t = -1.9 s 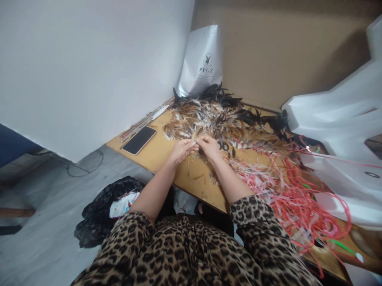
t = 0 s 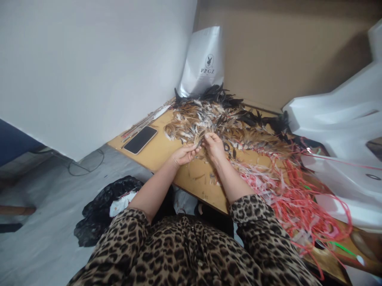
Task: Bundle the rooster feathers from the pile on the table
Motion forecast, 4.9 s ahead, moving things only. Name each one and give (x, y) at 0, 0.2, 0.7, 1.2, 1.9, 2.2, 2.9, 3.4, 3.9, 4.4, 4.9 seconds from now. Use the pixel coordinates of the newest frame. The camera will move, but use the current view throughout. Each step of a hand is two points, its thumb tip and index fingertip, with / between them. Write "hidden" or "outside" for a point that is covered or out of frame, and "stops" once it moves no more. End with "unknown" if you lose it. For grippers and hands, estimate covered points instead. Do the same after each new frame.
bunch of brown rooster feathers: (200, 137) (199, 137) (197, 137) (196, 138) (195, 137) (191, 135) (192, 135) (196, 138) (195, 136) (197, 135) (198, 136)
left hand: (197, 147)/(198, 146) (194, 145)/(195, 143) (197, 143)/(196, 143) (195, 143)/(196, 143) (196, 142)/(196, 144) (192, 140)/(192, 141) (193, 140)/(193, 141) (196, 145)/(197, 144) (196, 142)/(194, 142) (197, 143)/(195, 143) (198, 145)/(198, 146)
right hand: (205, 135)/(206, 137) (205, 135)/(206, 136) (199, 138)/(201, 145) (200, 139)/(205, 143) (200, 142)/(200, 142) (206, 152)/(205, 154) (203, 143)/(203, 146) (198, 141)/(199, 141) stops

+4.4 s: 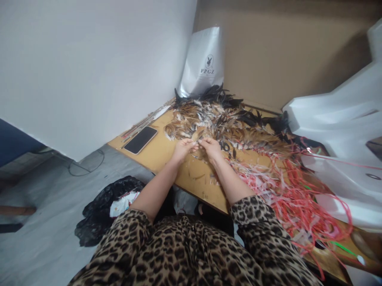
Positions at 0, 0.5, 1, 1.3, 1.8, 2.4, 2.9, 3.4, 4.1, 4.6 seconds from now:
right hand: (199, 140)/(201, 144) (198, 141)/(199, 143) (214, 149)/(213, 150) (209, 150)/(206, 149) (210, 146)/(208, 146) (207, 141)/(206, 142) (196, 143)/(199, 143) (199, 143)/(200, 145) (215, 143)/(213, 143) (221, 146)/(219, 145)

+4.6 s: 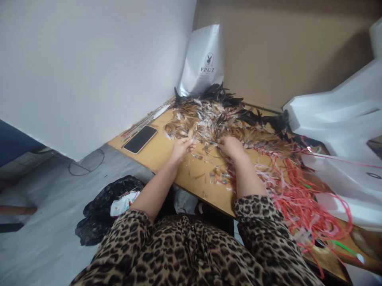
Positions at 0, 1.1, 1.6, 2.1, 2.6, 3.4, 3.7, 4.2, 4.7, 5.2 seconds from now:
left hand: (194, 140)/(194, 142) (197, 145)/(198, 144) (193, 143)/(194, 142) (195, 143)/(196, 142) (200, 145)/(199, 147) (197, 144)/(197, 144) (193, 142)/(193, 142) (197, 145)/(197, 145) stops
right hand: (221, 145)/(219, 144) (201, 141)/(203, 142) (202, 140)/(201, 140) (201, 139)/(203, 141) (200, 141)/(201, 143) (200, 138)/(202, 142) (202, 138)/(202, 139) (200, 140)/(202, 143) stops

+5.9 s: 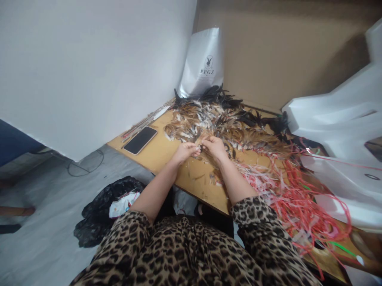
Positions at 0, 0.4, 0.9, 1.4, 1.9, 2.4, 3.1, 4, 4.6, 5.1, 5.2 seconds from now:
bunch of brown rooster feathers: (200, 138) (189, 135) (188, 135) (193, 137) (193, 138) (196, 140) (196, 138) (200, 136) (190, 135) stops
left hand: (201, 148)/(199, 149) (190, 139)/(190, 140) (190, 139)/(191, 139) (196, 143)/(197, 143) (189, 142)/(190, 141) (195, 147)/(197, 147) (198, 146)/(199, 146) (198, 146)/(199, 147) (193, 140)/(193, 142) stops
right hand: (201, 140)/(202, 142) (201, 148)/(203, 151) (200, 151)/(200, 154) (207, 145)/(209, 147) (212, 139)/(212, 141) (210, 139)/(209, 141) (198, 141)/(201, 146) (199, 141)/(201, 145) (201, 152)/(202, 151) (204, 148)/(203, 150) (202, 152)/(203, 152)

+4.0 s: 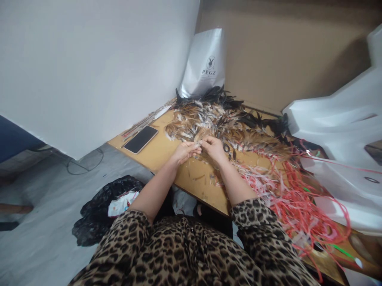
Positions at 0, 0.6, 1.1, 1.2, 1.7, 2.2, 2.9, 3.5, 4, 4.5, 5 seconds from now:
bunch of brown rooster feathers: (201, 136) (191, 136) (190, 136) (191, 136) (191, 135) (195, 138) (195, 138) (197, 138) (198, 138) (188, 135) (189, 135)
left hand: (199, 146)/(200, 147) (193, 140)/(193, 143) (193, 140)/(193, 142) (193, 140)/(193, 142) (193, 140)/(193, 142) (196, 143)/(197, 143) (197, 144)/(196, 144) (199, 145)/(199, 146) (200, 146)/(199, 148) (192, 139)/(192, 141) (192, 139)/(192, 141)
right hand: (200, 142)/(202, 145) (201, 152)/(203, 152) (204, 148)/(203, 150) (203, 152)/(203, 153) (205, 149)/(204, 151) (200, 141)/(200, 141) (198, 141)/(198, 142) (198, 143)/(201, 144) (198, 143)/(200, 144) (203, 156)/(202, 158) (207, 150)/(206, 152)

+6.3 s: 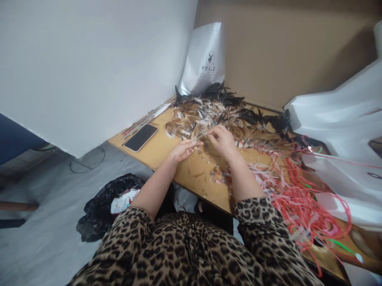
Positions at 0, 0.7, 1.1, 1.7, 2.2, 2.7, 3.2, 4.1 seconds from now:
right hand: (211, 135)/(208, 135) (212, 135)/(208, 134) (201, 139)/(201, 142) (198, 138)/(199, 139) (197, 140)/(198, 141) (197, 139)/(197, 139) (198, 142)/(196, 143) (198, 139)/(199, 141)

